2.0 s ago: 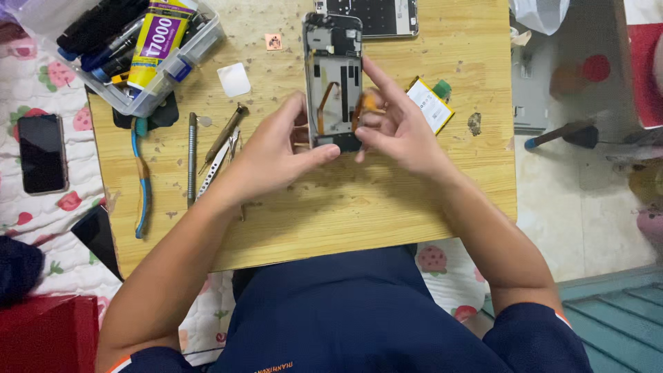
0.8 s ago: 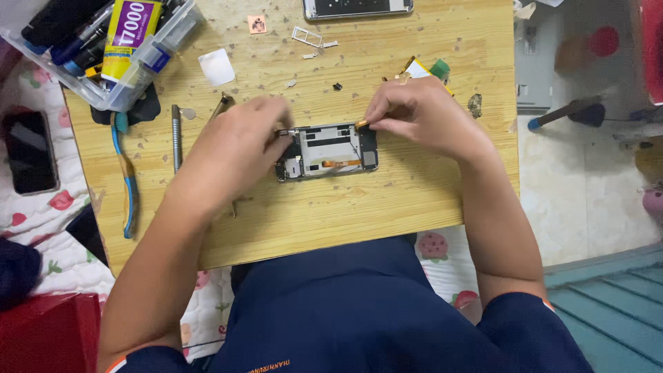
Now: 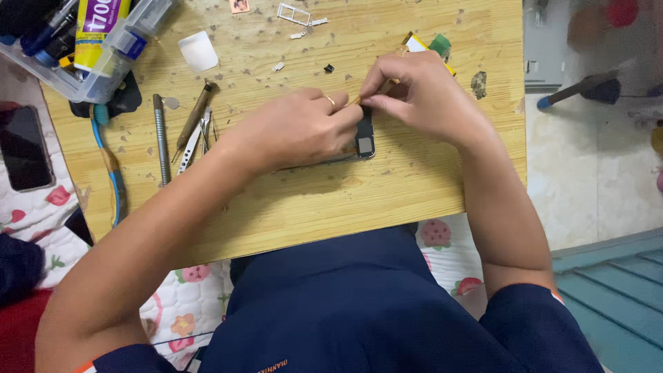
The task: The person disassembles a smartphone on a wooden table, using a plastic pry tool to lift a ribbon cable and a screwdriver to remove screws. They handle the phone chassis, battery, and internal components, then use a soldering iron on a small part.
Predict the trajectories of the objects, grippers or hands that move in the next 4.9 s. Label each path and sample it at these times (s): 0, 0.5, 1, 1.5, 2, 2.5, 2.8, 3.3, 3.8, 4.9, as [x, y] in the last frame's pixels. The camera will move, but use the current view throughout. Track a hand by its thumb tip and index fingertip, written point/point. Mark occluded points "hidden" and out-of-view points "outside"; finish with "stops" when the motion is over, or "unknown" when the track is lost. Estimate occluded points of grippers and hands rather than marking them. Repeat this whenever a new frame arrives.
left hand: [340, 119]/[330, 128] [324, 155]/[311, 120] [316, 173]/[308, 119] [315, 172]/[308, 116] [316, 171]/[309, 115] [317, 173]/[309, 115] [315, 172]/[314, 114] [326, 152]/[327, 157] [334, 155]/[333, 158] [329, 151]/[343, 156]
right hand: [365, 101]/[370, 101] [340, 119]/[366, 122] [349, 112]/[348, 111] [363, 98]/[366, 121] [343, 115]/[352, 114] [355, 98]/[357, 106] [372, 120]/[374, 124] [380, 124]/[379, 126] [376, 121]/[376, 118] [360, 116]/[365, 115]

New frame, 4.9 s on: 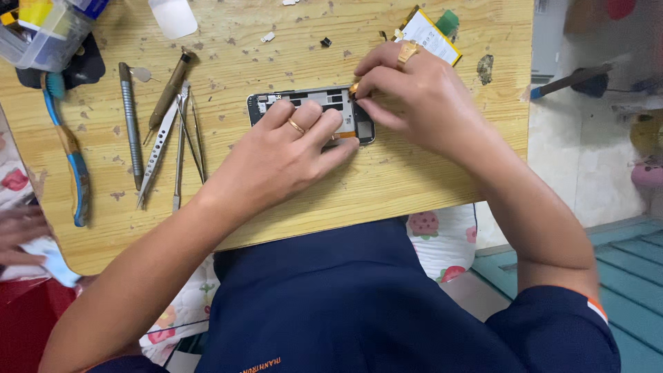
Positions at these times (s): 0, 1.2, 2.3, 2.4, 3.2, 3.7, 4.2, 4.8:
left hand: [325, 133]/[340, 139] [325, 134]/[348, 133] [333, 138]/[334, 144] [335, 142]/[339, 144] [326, 139]/[354, 133] [332, 141]/[352, 138] [325, 135]/[354, 136] [327, 134]/[352, 129]
right hand: [360, 95]/[365, 94] [371, 88]/[377, 92] [367, 91]/[372, 92] [368, 91]/[373, 93] [368, 91]/[372, 98] [377, 96]/[379, 100] [372, 96]/[374, 98] [384, 97]/[391, 119]

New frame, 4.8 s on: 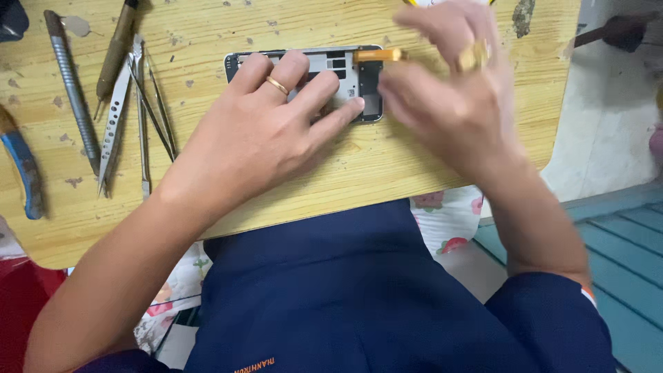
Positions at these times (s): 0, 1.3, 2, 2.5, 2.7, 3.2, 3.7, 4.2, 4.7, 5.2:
left hand: [321, 105]/[353, 98] [330, 118]/[342, 120] [336, 119]/[323, 124] [334, 115]/[330, 116] [338, 117]/[329, 119] [353, 128]/[350, 106] [342, 112]/[342, 112] [342, 102]/[345, 102] [328, 85]/[342, 100] [360, 40]/[393, 7]
right hand: [393, 55]/[402, 84] [387, 118]/[367, 113] [386, 105]/[369, 114] [383, 117]/[370, 116] [382, 109]/[372, 118] [385, 112]/[382, 116] [376, 118]/[365, 123] [380, 111]/[368, 120] [377, 111]/[368, 120] [382, 104]/[368, 119]

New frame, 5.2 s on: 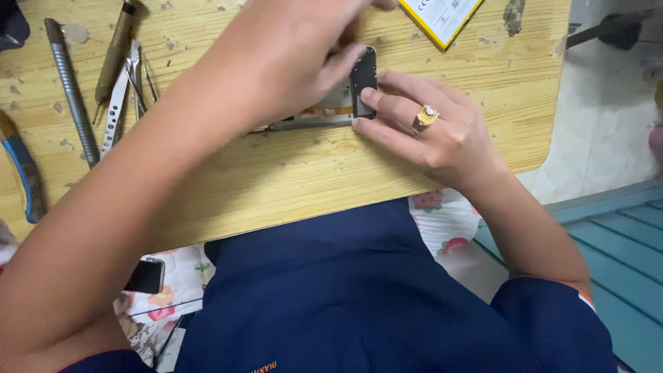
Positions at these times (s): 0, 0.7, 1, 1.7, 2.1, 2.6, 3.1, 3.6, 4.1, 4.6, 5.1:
brown precision screwdriver: [116, 53] [116, 53] [116, 53] [116, 53] [116, 53] [116, 53] [116, 53] [116, 53] [116, 53] [120, 31] [339, 14]
left hand: [351, 41]/[382, 7] [355, 83]/[338, 76] [352, 75]/[341, 74] [356, 69]/[345, 75] [357, 64]/[347, 66] [360, 58]/[347, 60] [344, 55]/[344, 58] [337, 35]/[332, 40] [327, 72]/[315, 76] [115, 32]/[91, 41] [356, 43]/outside
right hand: [375, 103]/[362, 118] [374, 107]/[360, 118] [372, 105]/[359, 118] [385, 85]/[368, 107] [373, 95]/[362, 100] [387, 90]/[370, 96] [388, 88]/[358, 87] [359, 114]/[357, 80] [367, 113]/[358, 81] [355, 108]/[358, 88] [343, 102]/[345, 79]

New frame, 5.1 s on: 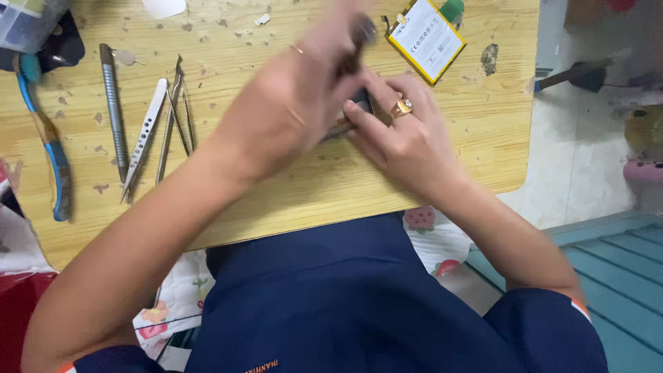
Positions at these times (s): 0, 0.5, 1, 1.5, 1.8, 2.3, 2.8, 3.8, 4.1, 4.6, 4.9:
left hand: [363, 76]/[370, 12] [363, 88]/[381, 61] [371, 99]/[401, 70] [365, 77]/[393, 60] [376, 77]/[393, 68] [373, 88]/[403, 76] [368, 100]/[407, 63] [366, 98]/[389, 77] [355, 84]/[392, 73] [370, 80]/[388, 77] [360, 78]/[391, 74]

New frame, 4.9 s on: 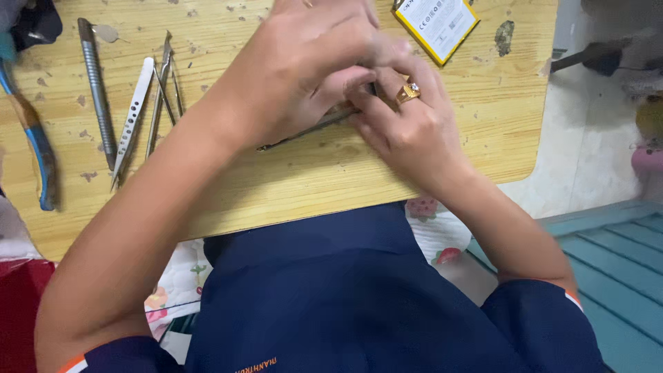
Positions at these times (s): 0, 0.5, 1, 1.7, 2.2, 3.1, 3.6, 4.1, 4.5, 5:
brown precision screwdriver: hidden hidden hidden hidden hidden hidden hidden hidden outside [112, 64]
left hand: [364, 60]/[399, 54] [379, 82]/[409, 66] [365, 58]/[381, 59] [360, 64]/[412, 64] [356, 56]/[409, 48] [369, 52]/[401, 45] [368, 62]/[390, 50] [369, 66]/[408, 58] [180, 14]/outside [105, 83]/[96, 32]
right hand: [354, 103]/[351, 85] [351, 109]/[360, 98] [354, 105]/[352, 85] [354, 106]/[357, 91] [352, 103]/[351, 85] [354, 100]/[360, 88] [360, 99]/[352, 85] stops

